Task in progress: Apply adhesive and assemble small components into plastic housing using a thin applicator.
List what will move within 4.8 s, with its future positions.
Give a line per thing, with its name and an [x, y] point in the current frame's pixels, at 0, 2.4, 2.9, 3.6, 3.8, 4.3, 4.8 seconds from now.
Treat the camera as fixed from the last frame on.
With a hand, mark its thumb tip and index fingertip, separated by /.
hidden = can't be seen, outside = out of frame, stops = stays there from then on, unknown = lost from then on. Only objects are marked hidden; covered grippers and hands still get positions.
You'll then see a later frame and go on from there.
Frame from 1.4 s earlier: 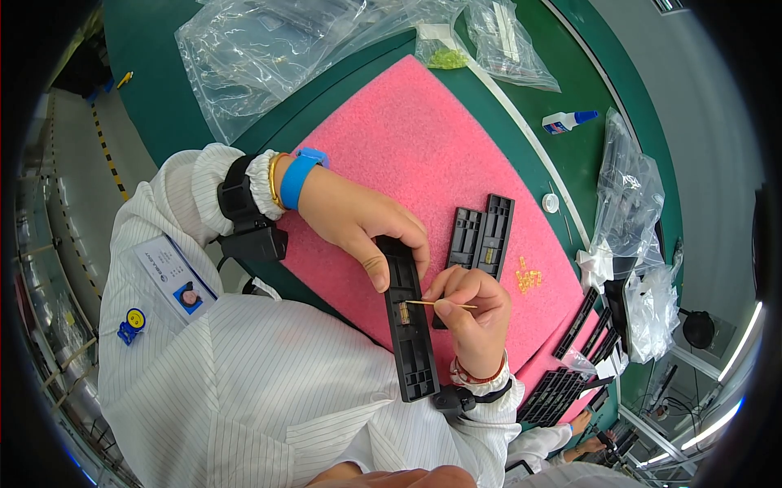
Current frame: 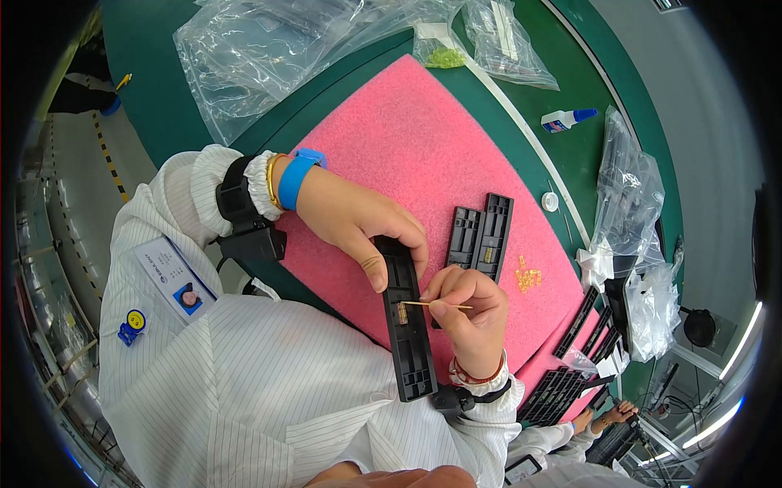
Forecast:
black plastic housing: hidden hidden [406, 313] [404, 302] [398, 302] stops
thin wooden applicator stick: [437, 305] [433, 306] [499, 256] [531, 239] [549, 239] [557, 201] [556, 202]
right hand: [426, 307]/[444, 311] [419, 310]/[434, 310] [500, 265]/[503, 271] [535, 247]/[528, 251] [551, 245]/[544, 248] [568, 216]/[565, 219] [560, 208]/[558, 213]

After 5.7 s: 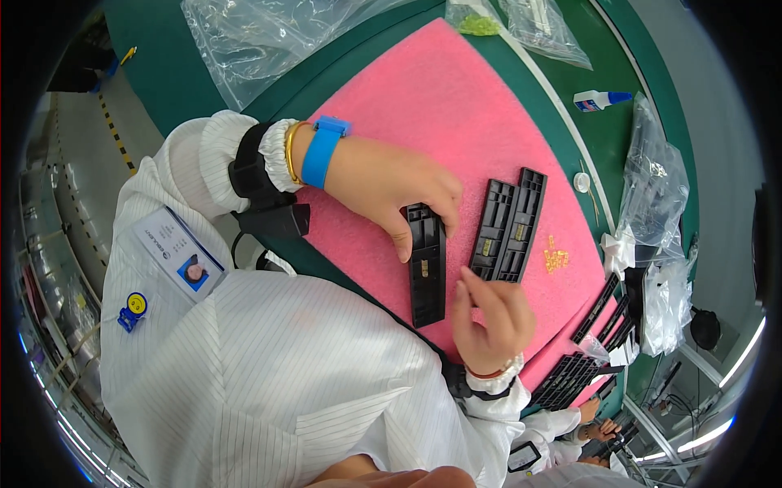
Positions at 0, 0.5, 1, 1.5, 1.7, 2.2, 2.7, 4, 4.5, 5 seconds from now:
black plastic housing: [489, 242] [489, 242] [489, 242] [489, 242] [489, 242] [489, 242] [490, 245] [456, 249] stops
right hand: [461, 285]/[465, 270] [430, 287]/[432, 273] [426, 285]/[430, 273] [424, 288]/[429, 272] [423, 288]/[426, 273] [480, 274]/[486, 262] [489, 268]/[494, 242] [447, 274]/[454, 250] [451, 272]/[458, 249] [525, 254]/[533, 236]

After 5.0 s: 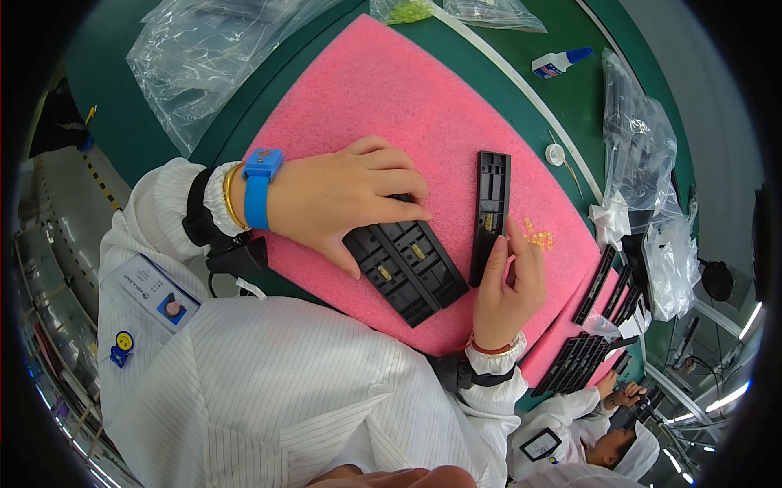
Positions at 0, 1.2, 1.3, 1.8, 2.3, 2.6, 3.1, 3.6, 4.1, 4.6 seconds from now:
right hand: [500, 241]/[507, 221] [475, 243]/[493, 246] [469, 244]/[491, 248] [473, 241]/[488, 249] [464, 254]/[477, 264] [429, 272]/[433, 276] [429, 268]/[434, 269] [429, 266]/[434, 267] [432, 269]/[432, 263] [426, 274]/[425, 262]

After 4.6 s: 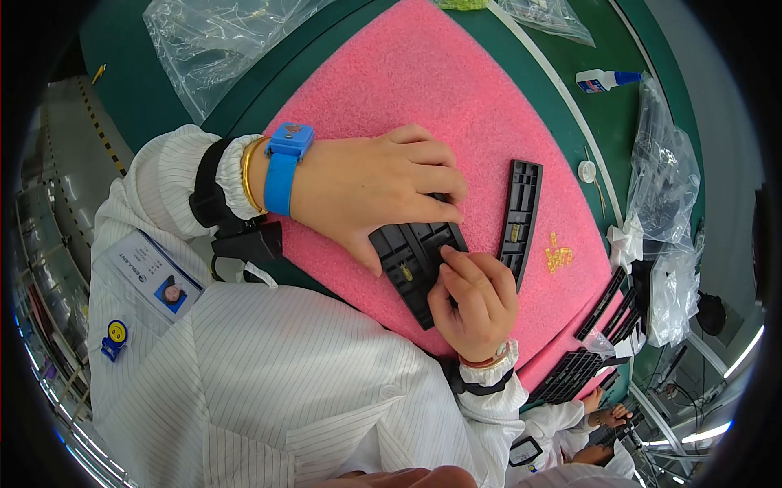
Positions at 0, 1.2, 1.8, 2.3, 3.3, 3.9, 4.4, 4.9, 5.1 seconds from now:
right hand: [444, 277]/[447, 266] [450, 271]/[453, 251] [444, 274]/[449, 255] [443, 276]/[445, 258] [445, 271]/[449, 254] [444, 275]/[448, 255] [448, 279]/[452, 261] [444, 273]/[449, 254] [446, 271]/[451, 252]

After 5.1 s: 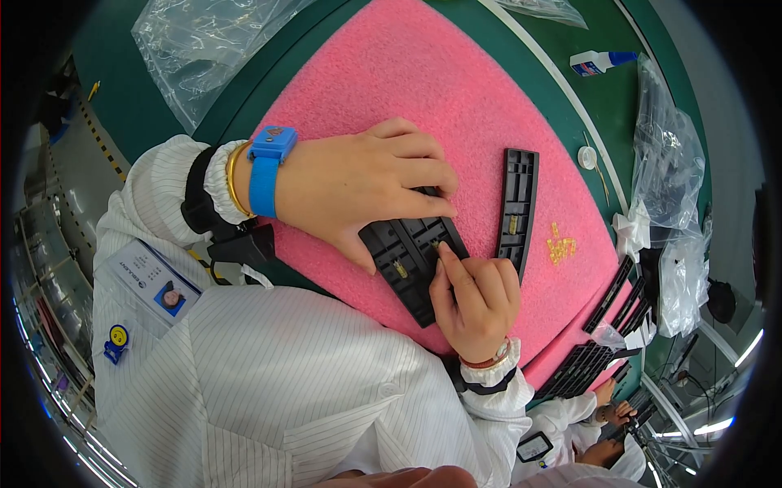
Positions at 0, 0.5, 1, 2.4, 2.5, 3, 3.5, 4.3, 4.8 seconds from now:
black plastic housing: [399, 268] [399, 267] [399, 267] [386, 241] [394, 233] [401, 241] stops
right hand: [444, 266]/[447, 246] [442, 269]/[442, 249] [444, 264]/[446, 247] [593, 188]/[610, 173] [590, 182]/[606, 167] [597, 174]/[604, 164] [597, 170]/[601, 161] [596, 167]/[598, 169] [591, 165]/[595, 167]

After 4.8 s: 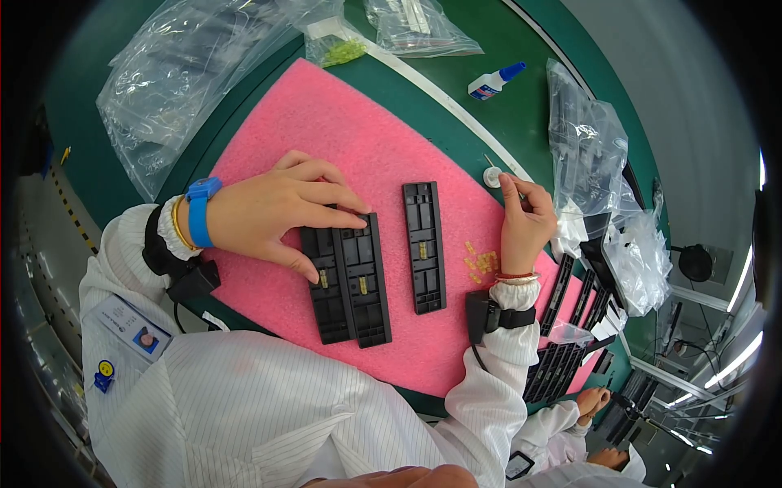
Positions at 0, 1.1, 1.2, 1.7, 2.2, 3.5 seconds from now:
thin wooden applicator stick: [512, 181] [539, 196] [540, 196] [543, 197] [542, 188] hidden
right hand: [502, 178]/[508, 180] [530, 180]/[529, 189] [532, 180]/[531, 188] [535, 182]/[534, 188] [544, 184]/[539, 188] unknown

